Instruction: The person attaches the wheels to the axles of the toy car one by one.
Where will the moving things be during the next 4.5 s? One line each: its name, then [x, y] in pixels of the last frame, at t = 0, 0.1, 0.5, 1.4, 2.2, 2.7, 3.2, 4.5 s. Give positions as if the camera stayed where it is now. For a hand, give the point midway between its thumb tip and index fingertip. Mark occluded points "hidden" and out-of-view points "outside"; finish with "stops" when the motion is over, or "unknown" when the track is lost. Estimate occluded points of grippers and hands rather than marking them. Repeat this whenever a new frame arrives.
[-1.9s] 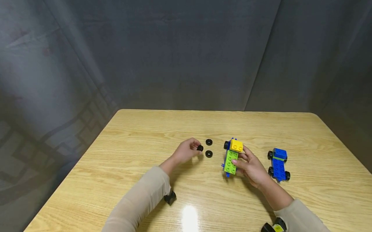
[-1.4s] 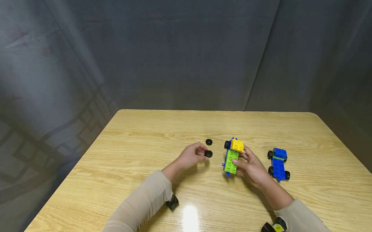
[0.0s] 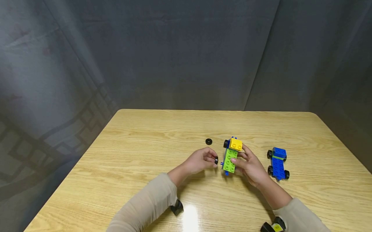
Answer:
right hand: [236, 151] [236, 151] [237, 151] [237, 152] [232, 158] stops

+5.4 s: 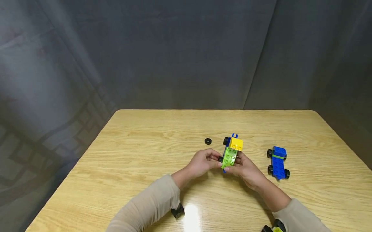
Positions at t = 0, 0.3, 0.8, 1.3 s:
black toy wheel: [220, 159] [221, 160] [226, 162] [228, 163]
left hand: [224, 162] [224, 160] [214, 153] [210, 152]

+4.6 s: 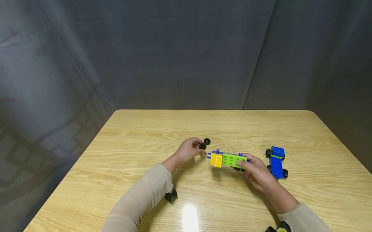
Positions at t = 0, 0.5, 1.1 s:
black toy wheel: [202, 146] [206, 145] [211, 146]
left hand: [206, 148] [210, 147] [214, 148]

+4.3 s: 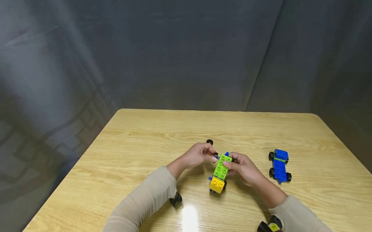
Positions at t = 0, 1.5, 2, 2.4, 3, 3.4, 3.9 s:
green and yellow toy car: [220, 173] [224, 166] [226, 164] [227, 161] [227, 158] [229, 157] [231, 154]
black toy wheel: hidden [236, 154] [237, 153] [236, 151] [235, 148] [237, 147] [238, 145]
black toy wheel: [216, 155] [221, 149] [222, 147] [221, 145] [221, 144] [222, 144] [224, 142]
left hand: [219, 159] [225, 153] [225, 150] [225, 147] [225, 145] [219, 142] [212, 142]
right hand: [225, 164] [230, 156] [230, 155] [229, 157] [231, 159] [232, 158] [234, 156]

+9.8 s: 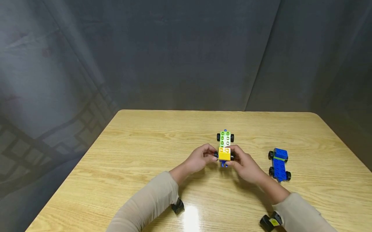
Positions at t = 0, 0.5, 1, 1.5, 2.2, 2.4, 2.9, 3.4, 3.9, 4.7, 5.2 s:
green and yellow toy car: [225, 147] [228, 147] [229, 148] [229, 148] [225, 147] [226, 148] [224, 152] [223, 157] [224, 162] [224, 154] [225, 150]
black toy wheel: [232, 138] [235, 137] [237, 139] [236, 140] [231, 138] [232, 139] [228, 139] [224, 144] [220, 149] [213, 148] [212, 147]
black toy wheel: [219, 137] [221, 135] [222, 137] [222, 137] [217, 137] [217, 137] [214, 142] [210, 147] [210, 159] [213, 161] [217, 160]
black toy wheel: [216, 155] [217, 153] [218, 153] [218, 153] [217, 155] [218, 156] [219, 163] [221, 169] [227, 175] [233, 161] [234, 154]
left hand: [220, 157] [221, 157] [221, 157] [223, 159] [220, 158] [221, 159] [221, 156] [219, 148] [221, 149] [216, 151] [217, 152]
right hand: [227, 157] [232, 156] [233, 158] [233, 158] [227, 157] [229, 154] [230, 155] [230, 160] [232, 163] [236, 153] [238, 145]

